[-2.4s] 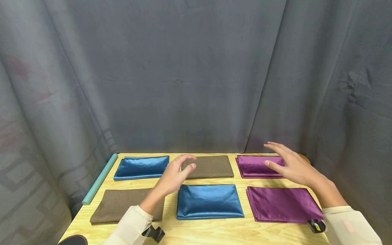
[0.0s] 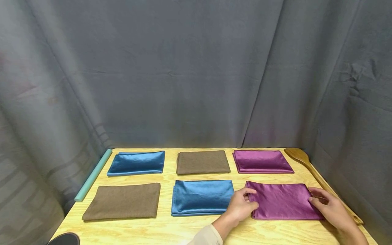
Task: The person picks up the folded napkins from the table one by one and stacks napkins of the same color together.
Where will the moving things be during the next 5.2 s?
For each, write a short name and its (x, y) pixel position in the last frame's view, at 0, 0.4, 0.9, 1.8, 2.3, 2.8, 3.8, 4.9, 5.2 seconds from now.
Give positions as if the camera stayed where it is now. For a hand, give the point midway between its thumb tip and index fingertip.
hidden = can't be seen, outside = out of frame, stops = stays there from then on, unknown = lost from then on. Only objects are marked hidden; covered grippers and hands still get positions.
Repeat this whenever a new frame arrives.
purple satin napkin: (282, 201) (285, 202) (284, 203) (284, 204) (281, 202) (273, 185) (266, 164) (264, 157) (263, 159)
left hand: (262, 203) (269, 204) (264, 200) (263, 204) (258, 198) (248, 184) (243, 163) (243, 155) (243, 157)
right hand: (313, 196) (313, 197) (310, 198) (312, 201) (309, 200) (304, 181) (294, 160) (289, 151) (287, 153)

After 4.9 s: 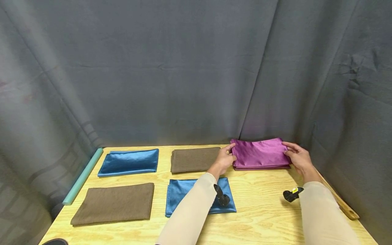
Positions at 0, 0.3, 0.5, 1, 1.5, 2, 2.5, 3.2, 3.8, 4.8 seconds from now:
left hand: (239, 153) (239, 154) (239, 155) (237, 156) (238, 156) (236, 153) (214, 156) (172, 182) (172, 193) (180, 194)
right hand: (286, 148) (284, 149) (284, 149) (287, 152) (286, 154) (291, 150) (283, 147) (250, 171) (238, 184) (229, 190)

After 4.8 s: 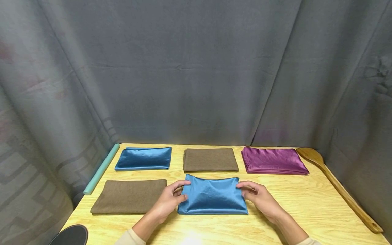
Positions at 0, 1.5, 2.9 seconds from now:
blue satin napkin: (213, 195) (205, 182) (175, 161)
left hand: (192, 192) (178, 179) (148, 158)
right hand: (241, 192) (236, 180) (203, 158)

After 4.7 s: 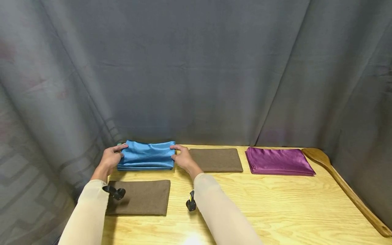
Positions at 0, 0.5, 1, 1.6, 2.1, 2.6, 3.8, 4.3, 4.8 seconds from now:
left hand: (124, 151) (122, 153) (122, 155) (121, 156) (121, 157) (119, 153) (110, 184) (110, 188) (111, 190)
right hand: (172, 153) (171, 154) (171, 155) (171, 155) (172, 155) (171, 151) (167, 178) (169, 191) (166, 196)

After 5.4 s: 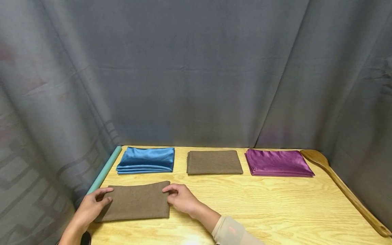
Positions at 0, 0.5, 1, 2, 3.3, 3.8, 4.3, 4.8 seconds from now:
brown cloth napkin: (134, 201) (135, 202) (134, 202) (144, 192) (198, 168) (208, 161) (212, 156) (213, 159)
left hand: (112, 194) (114, 194) (113, 196) (117, 189) (172, 164) (184, 156) (190, 151) (192, 154)
right hand: (166, 200) (166, 200) (165, 199) (174, 186) (229, 162) (237, 156) stops

